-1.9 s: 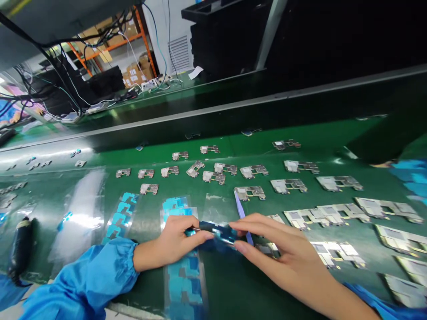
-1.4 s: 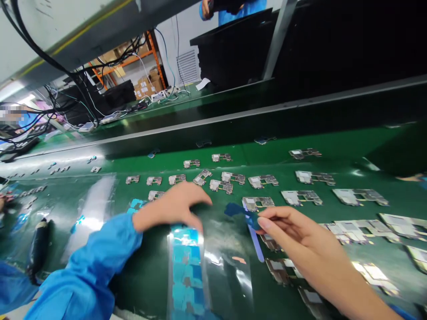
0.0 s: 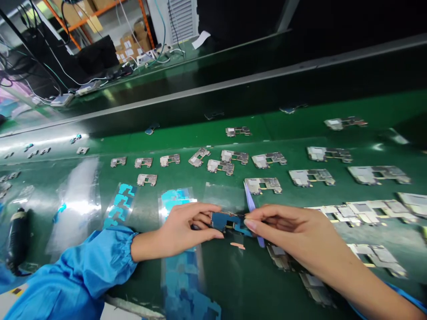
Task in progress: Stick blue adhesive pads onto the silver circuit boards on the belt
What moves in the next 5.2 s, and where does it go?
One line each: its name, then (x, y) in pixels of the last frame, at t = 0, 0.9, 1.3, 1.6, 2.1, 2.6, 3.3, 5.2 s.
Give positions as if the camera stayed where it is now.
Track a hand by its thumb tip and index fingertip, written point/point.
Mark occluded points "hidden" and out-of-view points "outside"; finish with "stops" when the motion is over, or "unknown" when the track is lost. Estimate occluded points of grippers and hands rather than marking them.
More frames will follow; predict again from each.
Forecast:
blue adhesive pad: (230, 223) (231, 223) (233, 221) (235, 220) (234, 220) (225, 222) (191, 107) (227, 113)
silver circuit board: (227, 223) (235, 220) (240, 217) (246, 215) (243, 218) (233, 226) (190, 107) (227, 113)
left hand: (225, 240)/(221, 211) (225, 241)/(221, 214) (226, 239)/(220, 215) (228, 238)/(223, 214) (228, 239)/(223, 214) (237, 236)/(222, 213) (191, 106)/(189, 110) (314, 304)/(304, 264)
right hand: (242, 220)/(247, 228) (243, 218)/(244, 226) (242, 217)/(245, 223) (246, 217)/(246, 225) (244, 218)/(245, 224) (237, 224)/(231, 222) outside/(213, 253) outside

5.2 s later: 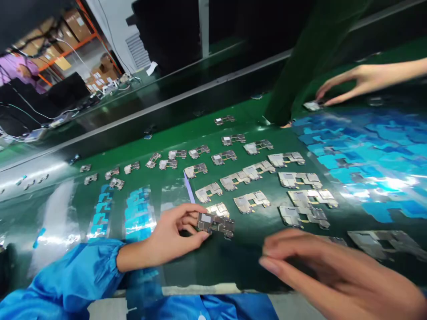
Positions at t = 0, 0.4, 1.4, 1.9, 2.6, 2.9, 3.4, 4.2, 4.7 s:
blue adhesive pad: (248, 258) (178, 206) (183, 199) (186, 199) stops
silver circuit board: (216, 225) (181, 204) (183, 199) (186, 199) (189, 198) (189, 199) (188, 198) (189, 200) (190, 202)
left hand: (207, 234)/(206, 214) (189, 221)/(186, 202) (190, 221)/(188, 203) (191, 221)/(188, 205) (191, 221)/(188, 204) (192, 221)/(188, 205) (192, 221)/(188, 204) stops
right hand: (246, 245)/(252, 251) (194, 205)/(201, 212) (197, 203)/(202, 211) (199, 204)/(203, 212) (202, 205)/(202, 210) (203, 206)/(204, 212) (203, 205)/(202, 210) (204, 204)/(202, 209) (200, 203)/(207, 202)

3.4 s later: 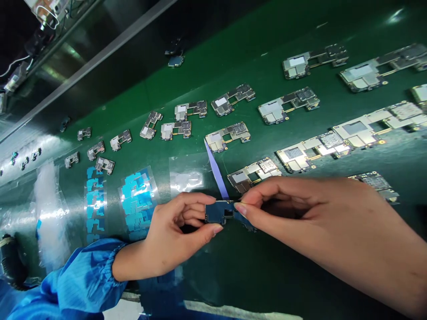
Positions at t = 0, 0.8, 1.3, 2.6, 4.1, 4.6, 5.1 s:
blue adhesive pad: (227, 212) (231, 219) (237, 231) hidden outside stops
silver circuit board: (227, 213) (231, 221) (240, 237) hidden outside stops
empty clear backing sheet: (193, 231) (193, 231) (193, 231) (193, 231) (193, 231) (198, 230) (120, 266)
left hand: (222, 230)/(213, 203) (221, 229)/(211, 203) (221, 226)/(208, 200) (209, 35)/(200, 15) (138, 239)/(121, 203) (113, 251)/(123, 232) (59, 308)/(81, 248)
right hand: (245, 207)/(245, 218) (245, 203)/(243, 214) (240, 205)/(252, 201) (245, 174)/(234, 180) (218, 229)/(202, 198) outside/(181, 308) outside

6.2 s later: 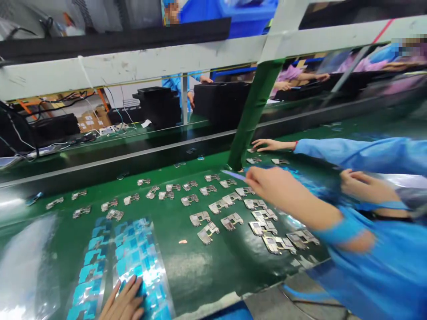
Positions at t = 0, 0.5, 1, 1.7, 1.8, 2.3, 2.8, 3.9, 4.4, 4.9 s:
clear sheet of blue pads: (169, 267) (184, 257) (183, 245) stops
blue adhesive pad: hidden (182, 253) (182, 233) (189, 210) (189, 204) (194, 199) (184, 222) (185, 220) (185, 217) (185, 215)
silver circuit board: (143, 181) (143, 181) (143, 181) (143, 181) (157, 172) (166, 180) (170, 204) (178, 205) (180, 203) (181, 203)
right hand: (245, 187)/(248, 190) (211, 202)/(210, 197) (183, 235)/(179, 216) (199, 210)/(196, 208) (197, 208)/(197, 206) (200, 198)/(202, 201) (189, 218)/(194, 224) (192, 220)/(196, 227) (192, 219)/(195, 225) (192, 218)/(195, 224)

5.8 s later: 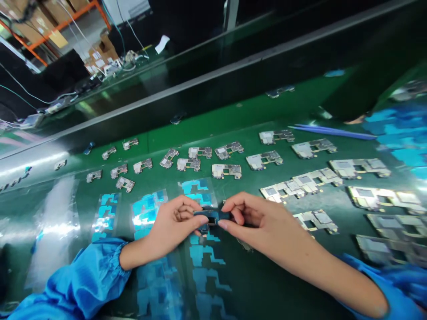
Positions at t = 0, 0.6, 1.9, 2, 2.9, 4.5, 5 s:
blue adhesive pad: (212, 216) (173, 120) (181, 108) stops
silver circuit board: (212, 218) (173, 120) (181, 108) stops
blue adhesive pad: hidden hidden (223, 199) (226, 194) (216, 203) (219, 207) (220, 204)
silver circuit board: (169, 157) (169, 157) (166, 158) (166, 158) (215, 204) (219, 209) (220, 206)
left hand: (211, 226)/(200, 213) (165, 119)/(167, 119) (171, 169)/(163, 159) (169, 167)/(164, 161) (216, 220)/(208, 196) (220, 222)/(209, 203) (219, 219)/(208, 200)
right hand: (222, 218)/(225, 214) (214, 236)/(199, 220) (241, 196)/(242, 198) (244, 192)/(245, 193) (229, 200)/(233, 204) (230, 201)/(238, 206) unknown

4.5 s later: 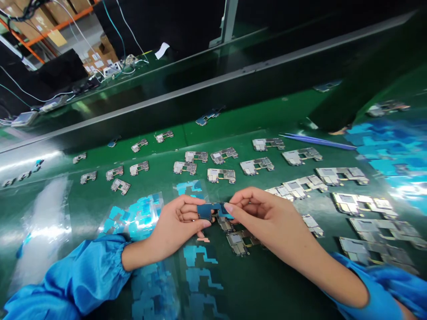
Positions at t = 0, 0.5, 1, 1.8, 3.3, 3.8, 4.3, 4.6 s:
blue adhesive pad: (213, 211) (214, 207) (212, 206) (188, 177) (154, 125) stops
silver circuit board: (213, 212) (214, 209) (212, 207) (188, 180) (154, 125) stops
blue adhesive pad: (199, 255) (199, 255) (199, 255) (199, 255) (223, 184) (240, 166) (224, 197) (222, 198)
silver circuit board: (139, 145) (139, 145) (139, 145) (139, 145) (139, 145) (173, 133) (220, 203) (220, 203)
left hand: (215, 225)/(204, 207) (213, 223)/(203, 203) (213, 221)/(200, 201) (175, 171)/(171, 174) (185, 185)/(185, 192) (181, 144)/(171, 139) (216, 207)/(210, 190) (218, 211)/(210, 190)

